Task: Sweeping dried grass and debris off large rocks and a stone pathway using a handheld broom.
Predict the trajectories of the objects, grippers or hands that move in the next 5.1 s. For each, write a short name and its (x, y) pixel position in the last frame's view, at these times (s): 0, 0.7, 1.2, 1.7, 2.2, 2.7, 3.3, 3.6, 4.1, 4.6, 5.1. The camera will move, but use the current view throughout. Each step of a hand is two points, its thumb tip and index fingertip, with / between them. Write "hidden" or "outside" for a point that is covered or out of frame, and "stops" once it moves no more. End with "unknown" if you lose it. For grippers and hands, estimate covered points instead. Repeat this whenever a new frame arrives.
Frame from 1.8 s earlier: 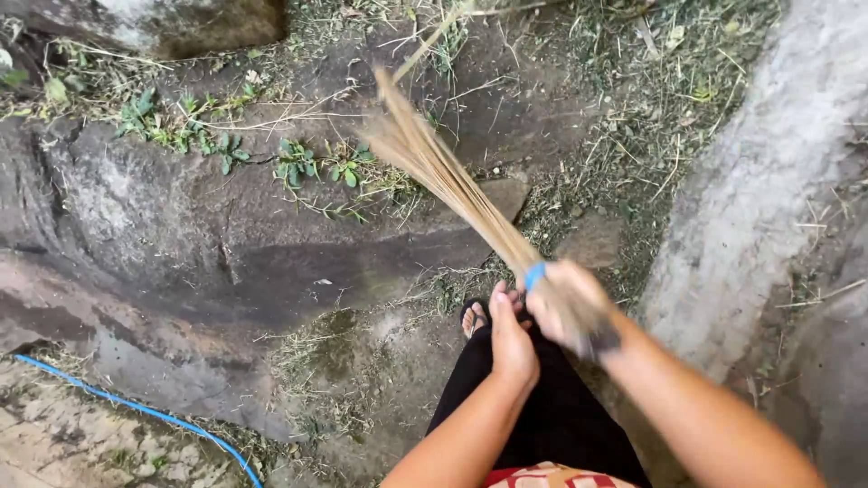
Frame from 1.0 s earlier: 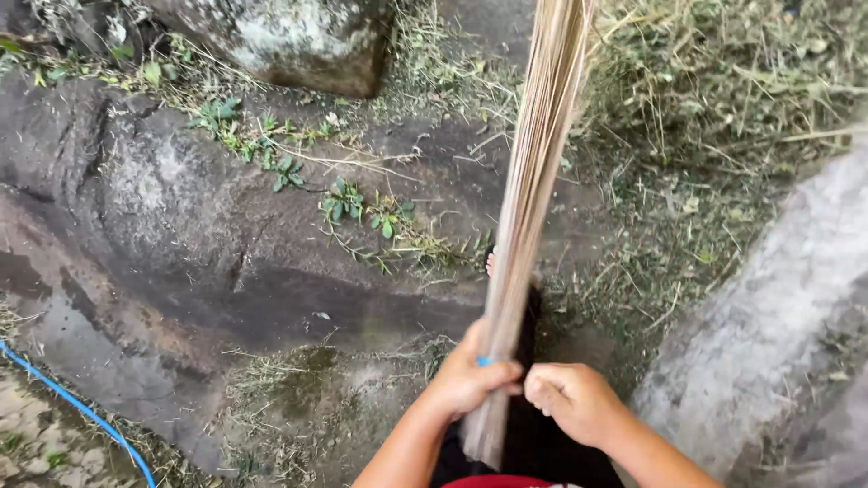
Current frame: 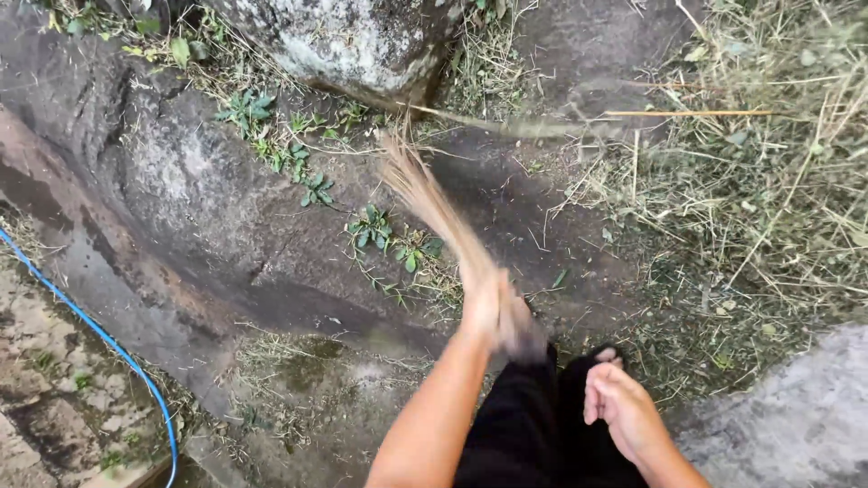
stick broom with blue band: (461, 244) (557, 122) (551, 178) (644, 298) (716, 374) (813, 380) outside outside outside outside (821, 31)
left hand: (518, 288)/(492, 264) (593, 158)/(580, 141) (596, 272)/(542, 223) (610, 475)/(587, 390) (700, 479)/(681, 394) outside/(660, 461) (781, 468)/(771, 376) outside outside outside (746, 232)/(682, 150)
right hand: (600, 378)/(593, 381) (696, 357)/(687, 360) (727, 361)/(717, 363) (717, 404)/(710, 406) (774, 379)/(764, 374) (788, 315)/(735, 316) outside outside unknown

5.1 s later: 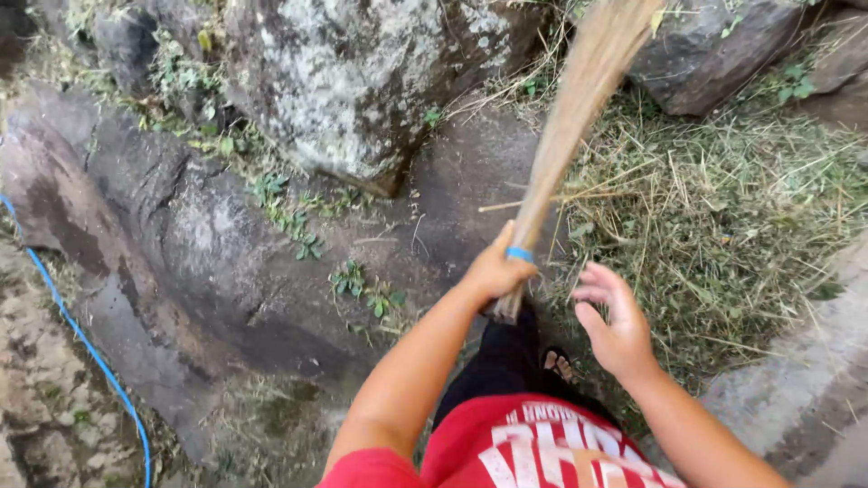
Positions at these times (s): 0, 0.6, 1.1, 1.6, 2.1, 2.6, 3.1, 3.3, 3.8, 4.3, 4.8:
stick broom with blue band: (553, 163) (550, 148) (554, 166) (592, 218) (525, 255) (405, 342) outside outside outside outside outside
left hand: (532, 268)/(506, 222) (479, 222)/(484, 181) (452, 219)/(475, 191) (543, 281)/(559, 247) (525, 347)/(508, 306) (448, 424)/(452, 402) outside outside outside outside outside
right hand: (576, 310)/(588, 271) (564, 246)/(567, 229) (563, 242)/(561, 231) (551, 270)/(547, 269) (546, 296)/(544, 304) (451, 345)/(457, 355) outside outside outside outside outside

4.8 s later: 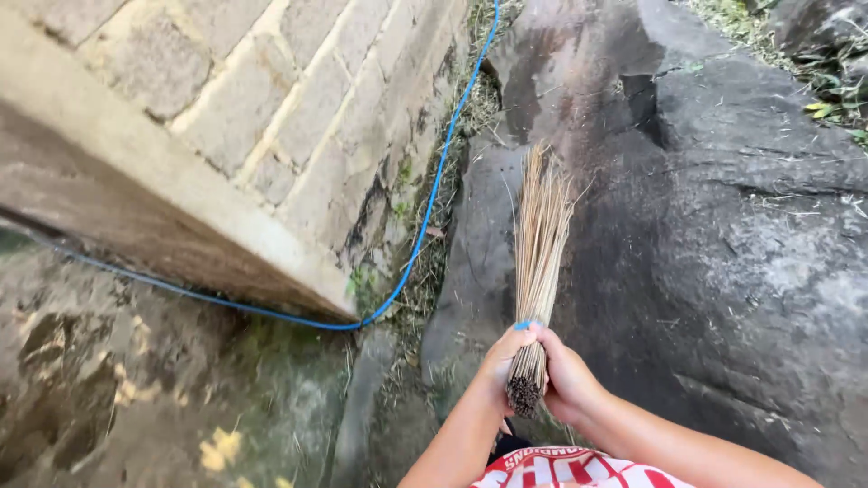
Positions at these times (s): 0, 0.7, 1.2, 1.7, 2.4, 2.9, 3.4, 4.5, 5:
stick broom with blue band: (537, 282) (531, 83) (507, 8) outside outside outside outside outside (542, 15)
left hand: (527, 329)/(537, 328) (517, 110)/(524, 118) (497, 25)/(504, 34) outside outside outside outside outside outside/(513, 5)
right hand: (537, 328)/(518, 340) (523, 110)/(508, 120) (505, 37)/(495, 48) outside outside outside outside outside (520, 3)/(523, 8)

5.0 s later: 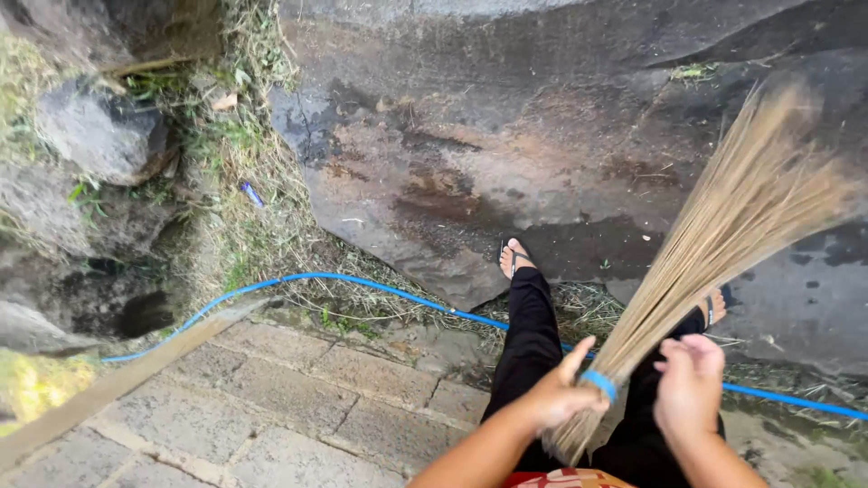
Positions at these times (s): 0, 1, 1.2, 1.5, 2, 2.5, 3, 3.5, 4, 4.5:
stick broom with blue band: (671, 285) (656, 258) outside outside outside outside outside outside outside outside
left hand: (598, 402)/(589, 342) (635, 314)/(629, 304) (693, 324)/(679, 309) (814, 371)/(791, 347) (854, 379)/(823, 354) outside outside outside outside outside
right hand: (657, 347)/(663, 336) (674, 357)/(652, 363) (831, 344)/(807, 344) (843, 452)/(812, 451) outside outside outside outside outside outside

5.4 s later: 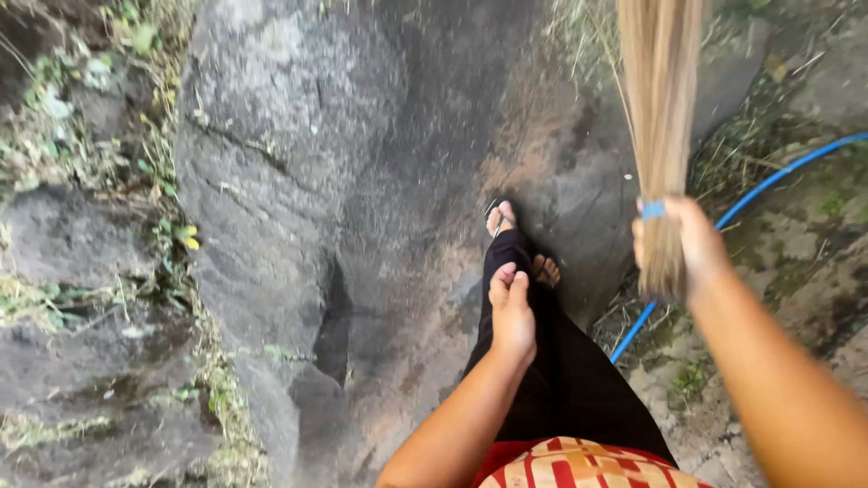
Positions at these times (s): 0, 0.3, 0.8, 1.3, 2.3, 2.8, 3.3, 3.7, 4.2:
stick broom with blue band: (660, 136) (664, 243) outside outside outside outside outside outside outside
left hand: (518, 272)/(514, 261) (549, 191)/(546, 184) (538, 88)/(536, 89) (551, 57)/(549, 59) outside outside outside outside outside
right hand: (663, 202)/(639, 206) (644, 246)/(616, 245) outside outside outside outside outside outside outside

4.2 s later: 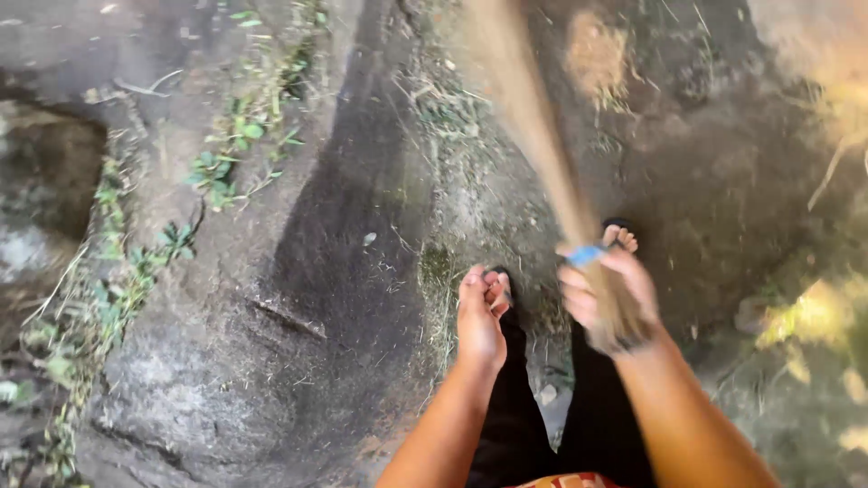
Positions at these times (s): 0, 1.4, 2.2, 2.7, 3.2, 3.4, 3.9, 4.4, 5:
stick broom with blue band: (556, 183) (582, 90) (587, 178) outside (551, 26) outside outside (199, 87) outside
left hand: (471, 278)/(480, 265) (574, 307)/(560, 299) (570, 269)/(553, 262) (548, 241)/(531, 232) (483, 149)/(472, 146) (436, 140)/(429, 140) (379, 68)/(377, 67) (379, 139)/(383, 136) (344, 151)/(350, 150)
right hand: (603, 248)/(565, 249) (657, 158)/(650, 179) (728, 194)/(705, 216) outside (546, 2)/(551, 24) outside outside (294, 20)/(287, 66) outside/(266, 33)

